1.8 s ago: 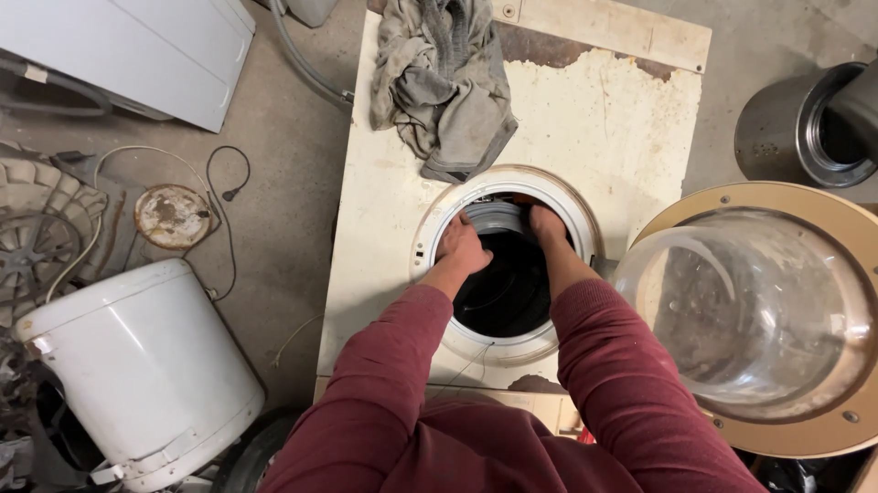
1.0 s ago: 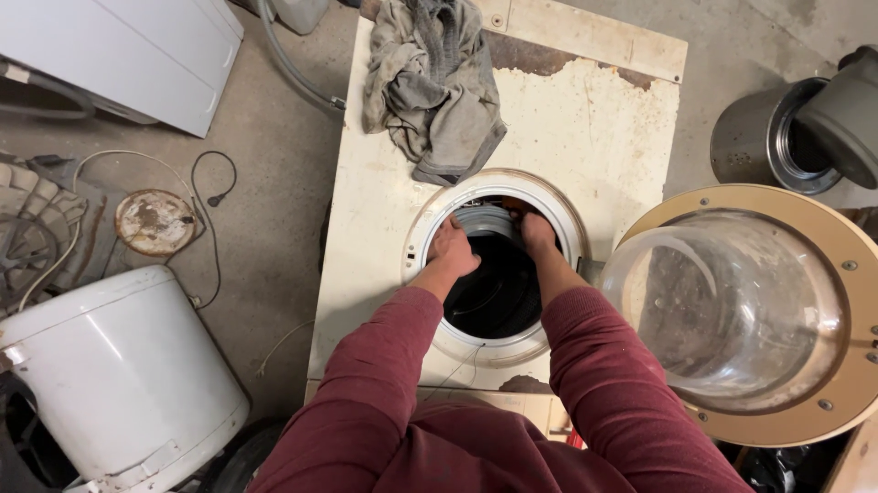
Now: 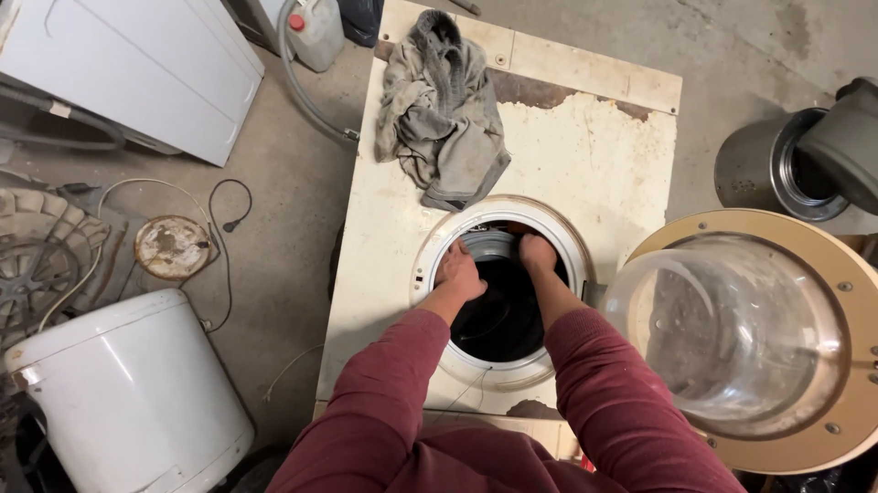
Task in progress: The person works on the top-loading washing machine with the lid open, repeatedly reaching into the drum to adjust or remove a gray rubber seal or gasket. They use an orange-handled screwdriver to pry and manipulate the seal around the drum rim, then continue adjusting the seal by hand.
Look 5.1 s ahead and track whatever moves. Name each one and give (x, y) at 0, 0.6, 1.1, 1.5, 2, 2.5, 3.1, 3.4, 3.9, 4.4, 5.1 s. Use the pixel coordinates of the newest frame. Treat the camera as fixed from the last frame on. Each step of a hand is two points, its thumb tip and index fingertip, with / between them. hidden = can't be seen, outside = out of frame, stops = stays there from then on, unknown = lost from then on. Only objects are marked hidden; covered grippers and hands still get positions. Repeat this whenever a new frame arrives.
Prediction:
gray rubber door seal: (488, 245) (488, 248) (479, 248) (478, 250) (519, 253) (509, 238) (515, 246) (511, 243) (535, 248) (515, 238) (522, 243)
orange-handled screwdriver: (520, 230) (516, 233) (518, 243) (520, 254) (564, 402) (666, 440) (647, 427) (646, 428) (643, 426) (643, 426) (633, 425)
left hand: (485, 286)/(458, 245) (482, 291)/(456, 248) (495, 321)/(479, 265) (486, 365)/(488, 334) (482, 288)/(469, 250) (466, 236)/(459, 232) (474, 246)/(469, 245) (467, 243)/(464, 239) (540, 255)/(515, 220) (491, 227)/(503, 218) (500, 228)/(510, 213)
right hand: (529, 234)/(535, 237) (527, 241)/(533, 234) (530, 219)/(538, 218) (511, 258)/(533, 250) (568, 416)/(583, 386) (666, 446)/(675, 432) (647, 429)/(658, 419) (645, 429)/(655, 421) (643, 426)/(655, 419) (643, 429)/(657, 420) (635, 426)/(645, 421)

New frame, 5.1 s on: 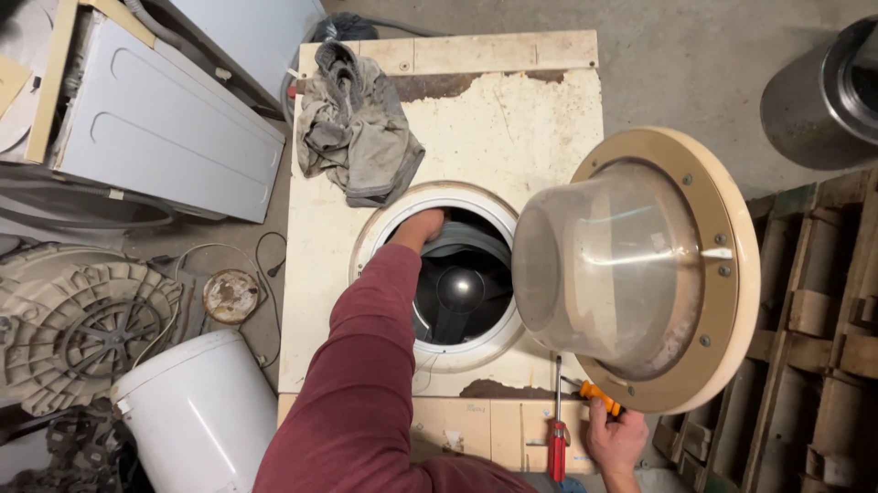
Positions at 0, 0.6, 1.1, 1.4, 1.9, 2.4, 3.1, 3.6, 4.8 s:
gray rubber door seal: (461, 236) (461, 238) (457, 238) (457, 236) (449, 236) (450, 248) (449, 242) (456, 248) (435, 245)
orange-handled screwdriver: (597, 396) (594, 398) (601, 398) (601, 397) (603, 392) (605, 401) (609, 401) (616, 411) (452, 246)
left hand: (432, 226)/(443, 211) (444, 208)/(445, 210) (426, 203)/(429, 208) (419, 228)/(412, 225) (401, 256)/(401, 254) (404, 262)/(401, 259) (401, 262)/(403, 261) (403, 267)/(404, 267) (415, 287)/(395, 254)
right hand: (596, 396)/(613, 390) (596, 400)/(602, 393) (601, 398)/(612, 391) (600, 398)/(616, 389) (601, 395)/(619, 383) (602, 399)/(620, 385) (607, 402)/(626, 392) (613, 412)/(629, 402) (441, 253)/(455, 237)

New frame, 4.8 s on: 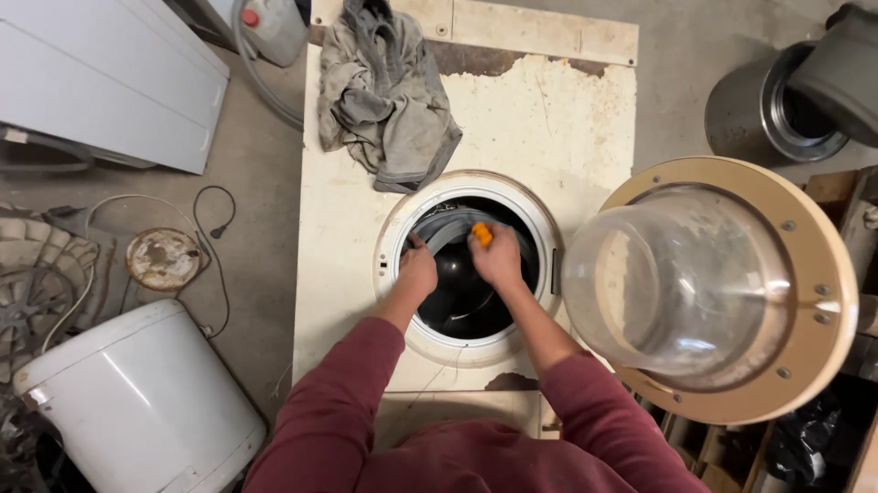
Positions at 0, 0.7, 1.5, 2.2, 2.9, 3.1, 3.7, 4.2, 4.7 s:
orange-handled screwdriver: (481, 234) (486, 219) (491, 219) (498, 223) (496, 230) (502, 227) (483, 216) stops
left hand: (425, 268)/(404, 230) (442, 263)/(397, 248) (427, 258)/(390, 261) (422, 262)/(385, 272) (435, 265)/(413, 279) (440, 266)/(412, 277) (440, 263)/(401, 248) (450, 198)/(440, 193) (445, 213)/(446, 211)
right hand: (471, 241)/(484, 225) (477, 219)/(495, 204) (482, 224)/(496, 213) (491, 225)/(508, 213) (486, 228)/(500, 228) (493, 228)/(506, 232) (482, 220)/(492, 209) (494, 213)/(492, 202) (489, 207)/(488, 204)

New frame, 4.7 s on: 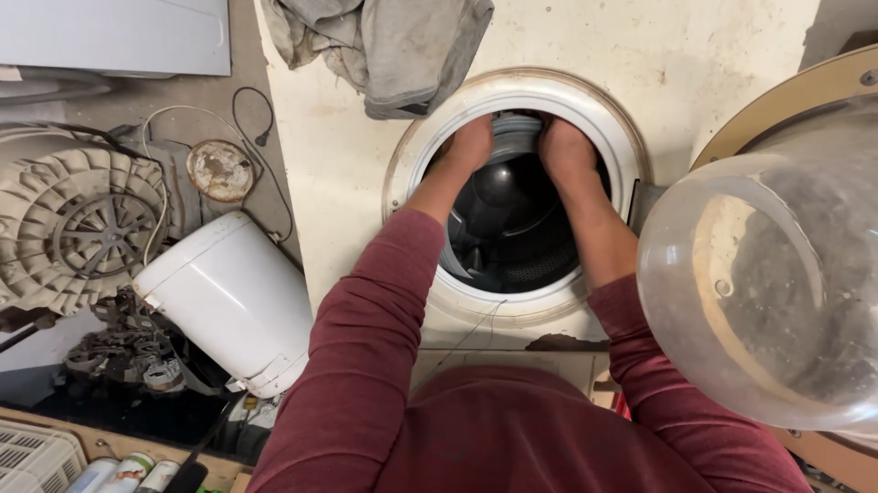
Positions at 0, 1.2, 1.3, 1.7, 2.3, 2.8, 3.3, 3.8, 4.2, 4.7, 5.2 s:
gray rubber door seal: (513, 137) (451, 162) (446, 165) (446, 169) (450, 166) (452, 172) (446, 173) (455, 169) (445, 169) stops
left hand: (486, 117)/(489, 110) (533, 113)/(529, 89) (531, 115)/(528, 93) (525, 113)/(519, 94) (525, 117)/(525, 96) (519, 114)/(517, 97) (517, 111)/(517, 95) (520, 112)/(521, 94) (524, 119)/(521, 99) (519, 108)/(521, 85) (521, 105)/(519, 81)
right hand: (547, 107)/(547, 101) (548, 116)/(548, 113) (545, 114)/(545, 106) (538, 118)/(542, 111) (555, 125)/(560, 115) (553, 123)/(560, 113) (537, 114)/(544, 103) (557, 116)/(562, 103) (524, 117)/(547, 101) (550, 101)/(554, 89) (534, 111)/(548, 92)

